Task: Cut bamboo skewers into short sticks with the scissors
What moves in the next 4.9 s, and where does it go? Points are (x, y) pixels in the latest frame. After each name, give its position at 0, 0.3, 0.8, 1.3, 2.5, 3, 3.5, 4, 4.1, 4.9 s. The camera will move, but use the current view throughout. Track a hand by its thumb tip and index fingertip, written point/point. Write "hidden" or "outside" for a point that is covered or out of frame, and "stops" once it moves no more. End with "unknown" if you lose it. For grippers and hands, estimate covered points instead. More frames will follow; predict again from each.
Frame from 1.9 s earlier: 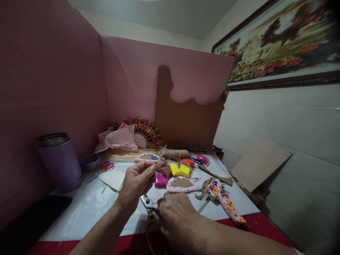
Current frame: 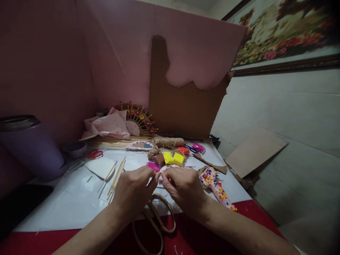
short bamboo stick: (157, 174) (156, 173) (155, 169) (129, 164) (118, 171) hidden hidden hidden hidden hidden
short bamboo stick: (163, 174) (165, 172) (166, 170) (168, 169) (167, 172) (165, 173) (166, 176) (165, 176) (165, 176) (165, 173)
left hand: (157, 176)/(151, 184) (157, 174)/(153, 183) (157, 166)/(155, 174) (133, 150)/(130, 152) (119, 169)/(114, 174) (110, 164)/(107, 167) (111, 173)/(108, 174) (112, 171)/(109, 173) (115, 169)/(112, 173) (116, 166)/(113, 171)
right hand: (165, 174)/(166, 182) (167, 173)/(166, 177) (168, 170)/(169, 175) (171, 168)/(172, 174) (168, 174)/(167, 177) (168, 175)/(165, 179) stops

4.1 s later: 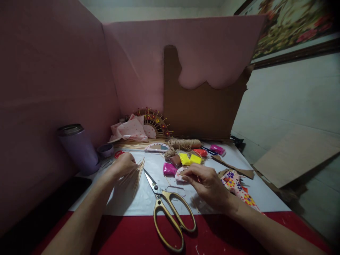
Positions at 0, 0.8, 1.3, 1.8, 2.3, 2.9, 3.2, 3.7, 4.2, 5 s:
short bamboo stick: (182, 175) (182, 172) (172, 168) (189, 166) (197, 164) (197, 165) (197, 163) (199, 164) (199, 164) (196, 166)
left hand: (137, 167)/(134, 170) (137, 165)/(135, 169) (138, 164)/(136, 168) (136, 154)/(136, 157) (155, 178)/(155, 179) (165, 178)/(164, 180) (161, 166)/(161, 169) (170, 159)/(170, 161) (188, 195)/(193, 197) (142, 145)/(145, 145)
right hand: (184, 176)/(183, 180) (185, 176)/(182, 178) (175, 172)/(172, 176) (193, 168)/(189, 167) (202, 170)/(196, 167) (202, 170)/(195, 168) (202, 169)/(196, 167) (203, 168)/(197, 166) (203, 167)/(197, 166) (201, 170)/(195, 167)

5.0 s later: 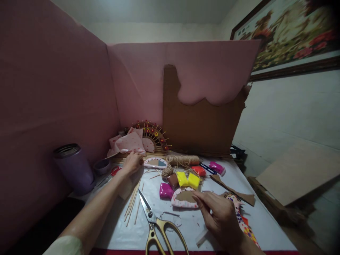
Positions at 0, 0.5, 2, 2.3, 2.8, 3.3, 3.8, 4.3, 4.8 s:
short bamboo stick: (193, 195) (193, 195) (193, 200) (191, 198) (192, 217) (183, 234) (189, 201) (192, 204) (200, 219)
long bamboo skewer: hidden hidden (136, 199) (134, 190) (192, 208) (190, 191) (177, 153) (185, 162) (217, 178)
left hand: (140, 161)/(143, 160) (140, 158)/(146, 154) (134, 184)/(140, 188) (128, 175)/(139, 179) (194, 196)/(199, 194) (191, 199)/(202, 225) (196, 186)/(197, 190) (197, 199)/(197, 207) (202, 213)/(209, 222)
right hand: (198, 199)/(192, 196) (197, 200)/(190, 198) (196, 204)/(188, 201) (195, 203)/(188, 201) (192, 215)/(194, 231) (189, 206)/(191, 215) (197, 201)/(193, 205) (198, 198)/(194, 199) (205, 191)/(206, 198)

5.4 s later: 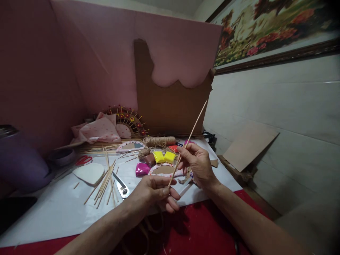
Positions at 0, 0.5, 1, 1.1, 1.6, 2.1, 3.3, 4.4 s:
long bamboo skewer: (188, 142) (187, 145) (185, 146) (186, 145) (185, 145) (182, 150) (180, 151) (178, 150)
left hand: (175, 188)/(178, 186) (178, 189)/(180, 189) (177, 191)/(177, 195) (177, 190)/(177, 193) (175, 185)/(180, 195) (175, 187)/(181, 198) (177, 192)/(179, 202) (172, 184)/(179, 193)
right hand: (178, 148)/(183, 155) (179, 146)/(183, 154) (178, 149)/(182, 155) (178, 149)/(183, 155) (177, 150)/(183, 156) (176, 151)/(180, 157) (173, 153)/(177, 159) (174, 156)/(178, 163)

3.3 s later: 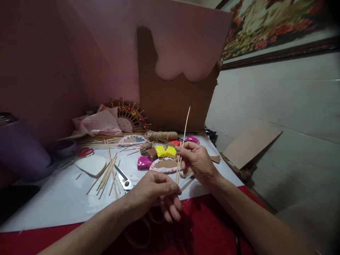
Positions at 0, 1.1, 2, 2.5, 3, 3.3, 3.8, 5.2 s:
large gold-handled scissors: (137, 205) (137, 205) (137, 205) (137, 205) (137, 205) (137, 205) (137, 205) (149, 187)
short bamboo stick: (179, 171) (177, 172) (168, 172) (168, 173) hidden hidden hidden hidden
long bamboo skewer: (183, 145) (182, 144) (175, 128) (176, 129) (175, 131) (175, 131) (177, 151) (121, 142)
left hand: (179, 185)/(182, 195) (175, 178)/(182, 187) (158, 161)/(159, 159) (171, 176)/(175, 173) (175, 173)/(177, 174) (172, 174)/(177, 173) (176, 187)/(170, 192) (126, 150)/(123, 158)
right hand: (177, 147)/(180, 153) (177, 149)/(181, 157) (166, 166)/(171, 174) (166, 165)/(170, 175) (165, 164)/(174, 174) (165, 165)/(173, 174) (171, 158)/(177, 163) (153, 203)/(147, 184)

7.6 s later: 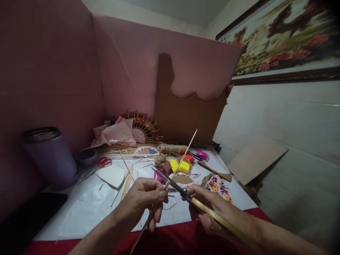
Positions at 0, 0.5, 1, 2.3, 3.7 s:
long bamboo skewer: (164, 189) (164, 189) (164, 189) (167, 171) (124, 137)
left hand: (169, 192)/(166, 202) (168, 191)/(166, 202) (168, 191)/(165, 201) (163, 181)/(163, 191) (140, 163)/(140, 170)
right hand: (199, 218)/(187, 205) (198, 217)/(188, 207) (194, 218)/(185, 202) (184, 211)/(183, 200) unknown

